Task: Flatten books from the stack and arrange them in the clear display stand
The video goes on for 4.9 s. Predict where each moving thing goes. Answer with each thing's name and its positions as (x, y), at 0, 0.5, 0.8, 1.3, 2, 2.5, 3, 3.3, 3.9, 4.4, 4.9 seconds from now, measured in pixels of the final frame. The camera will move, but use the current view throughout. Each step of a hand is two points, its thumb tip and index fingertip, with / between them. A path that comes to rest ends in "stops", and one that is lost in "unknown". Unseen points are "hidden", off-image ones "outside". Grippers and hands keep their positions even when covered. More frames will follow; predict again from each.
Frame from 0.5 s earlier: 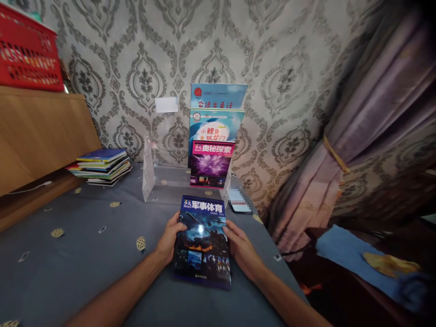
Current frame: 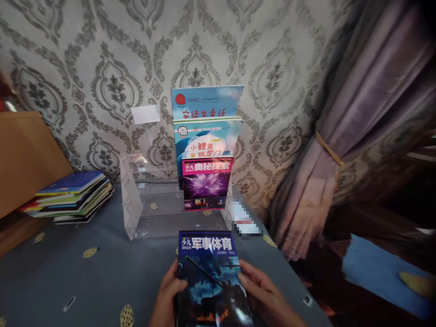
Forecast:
dark blue book with a tank on the cover: (211, 286) (209, 304) (211, 294) (217, 263) (216, 268) (215, 259) (215, 250) (213, 240) (202, 204) (211, 178) (211, 178)
left hand: (186, 279)/(188, 256) (185, 287)/(189, 268) (189, 284)/(193, 267) (193, 266)/(198, 250) (188, 273)/(187, 258) (198, 269)/(192, 258) (192, 259)/(188, 235) (191, 251)/(188, 224) (186, 215)/(186, 194) (181, 187)/(174, 160) (183, 187)/(180, 165)
right hand: (235, 273)/(221, 265) (236, 287)/(223, 276) (239, 285)/(225, 268) (246, 259)/(231, 244) (248, 276)/(237, 248) (250, 267)/(235, 243) (245, 254)/(232, 232) (239, 238)/(228, 220) (225, 197)/(216, 186) (244, 175)/(230, 158) (236, 177)/(224, 168)

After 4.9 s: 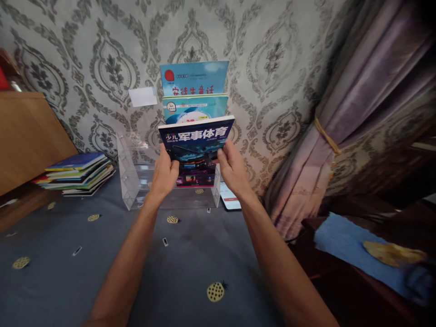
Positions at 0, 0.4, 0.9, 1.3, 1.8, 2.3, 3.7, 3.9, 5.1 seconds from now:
dark blue book with a tank on the cover: (197, 152) (198, 150) (197, 155) (198, 159) (199, 163) stops
left hand: (173, 161)/(171, 141) (174, 161)/(176, 147) (175, 160)/(178, 152) (176, 162)/(176, 152) (176, 164)/(177, 152) (175, 165)/(174, 153) stops

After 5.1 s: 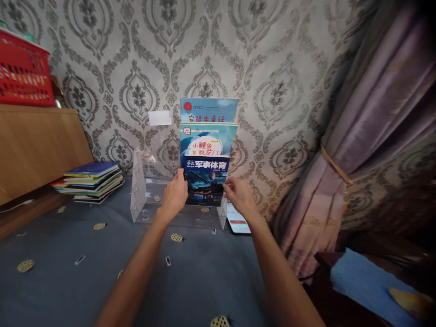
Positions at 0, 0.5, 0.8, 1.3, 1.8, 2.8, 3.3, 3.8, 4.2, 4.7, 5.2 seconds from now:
left hand: (184, 182)/(184, 172) (184, 182)/(184, 172) (184, 182)/(184, 171) (179, 179)/(182, 170) (184, 181)/(185, 174) (184, 181)/(187, 174) (184, 181)/(187, 175) (185, 181)/(187, 175) (185, 180)/(186, 175) (166, 173)/(169, 166) (105, 179)/(107, 174)
right hand: (225, 185)/(222, 186) (225, 184)/(223, 183) (225, 184)/(223, 181) (223, 184)/(222, 181) (223, 184)/(221, 183) (230, 182)/(222, 182) (229, 182)/(222, 183) (228, 182)/(221, 180) (229, 181)/(224, 178) (225, 170)/(219, 164) (131, 277)/(123, 275)

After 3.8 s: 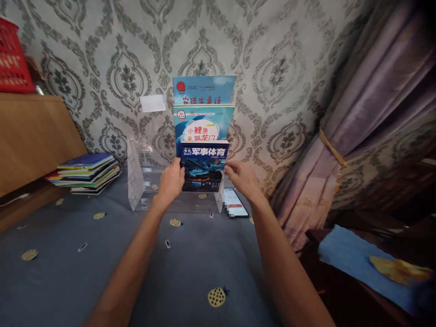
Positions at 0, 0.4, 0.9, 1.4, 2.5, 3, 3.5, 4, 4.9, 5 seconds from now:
thin blue booklet with a white circle of text: (87, 160) (87, 160) (87, 160) (87, 160) (86, 159) (86, 160) (79, 168) (74, 178) (83, 205) (86, 208)
left hand: (182, 168)/(184, 162) (182, 168)/(183, 162) (162, 161)/(165, 154) (100, 169)/(102, 165) (100, 163)/(97, 163) (93, 168)/(97, 165) (82, 180)/(89, 170) (88, 195)/(91, 184) (93, 219)/(99, 212) (92, 220)/(102, 214)
right hand: (225, 167)/(218, 166) (226, 166)/(221, 164) (221, 153)/(216, 148) (134, 260)/(125, 258) (138, 260)/(130, 257) (138, 260)/(128, 258) (136, 260)/(128, 260) (134, 260)/(128, 261) stops

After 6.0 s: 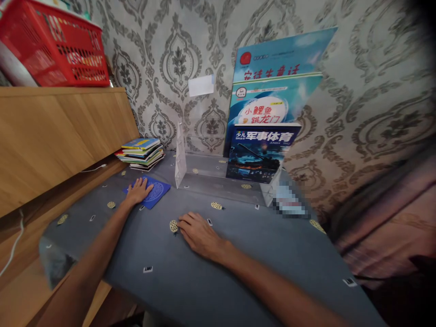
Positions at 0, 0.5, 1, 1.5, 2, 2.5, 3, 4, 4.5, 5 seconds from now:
thin blue booklet with a white circle of text: (148, 191) (151, 199) (161, 213) (185, 240) (206, 247) (227, 243) (226, 246) (229, 247) stops
left hand: (152, 185)/(146, 179) (155, 193)/(150, 185) (166, 206)/(159, 196) (188, 227)/(187, 217) (215, 243)/(218, 222) (235, 245)/(236, 223) (211, 233)/(209, 213) (234, 243)/(236, 225) (256, 274)/(269, 269) (254, 291)/(274, 294)
right hand: (180, 230)/(177, 231) (181, 229)/(178, 230) (178, 231)/(174, 227) (202, 242)/(197, 229) (216, 243)/(210, 226) (225, 249)/(226, 222) (222, 251)/(224, 227) (263, 246)/(251, 226) (269, 243)/(256, 220) (268, 241)/(255, 223)

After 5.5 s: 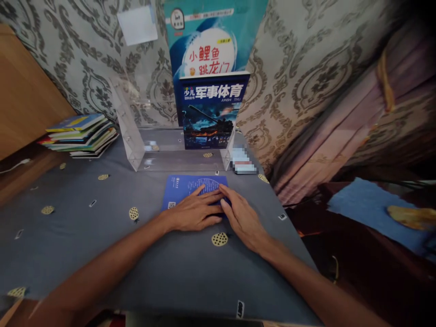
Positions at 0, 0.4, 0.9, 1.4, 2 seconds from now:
left hand: (220, 221)/(230, 212) (190, 215)/(201, 211) (166, 188)/(175, 181) stops
right hand: (222, 201)/(216, 185) (217, 204)/(213, 192) (183, 213)/(180, 200) (171, 229)/(163, 219) (188, 222)/(182, 206)

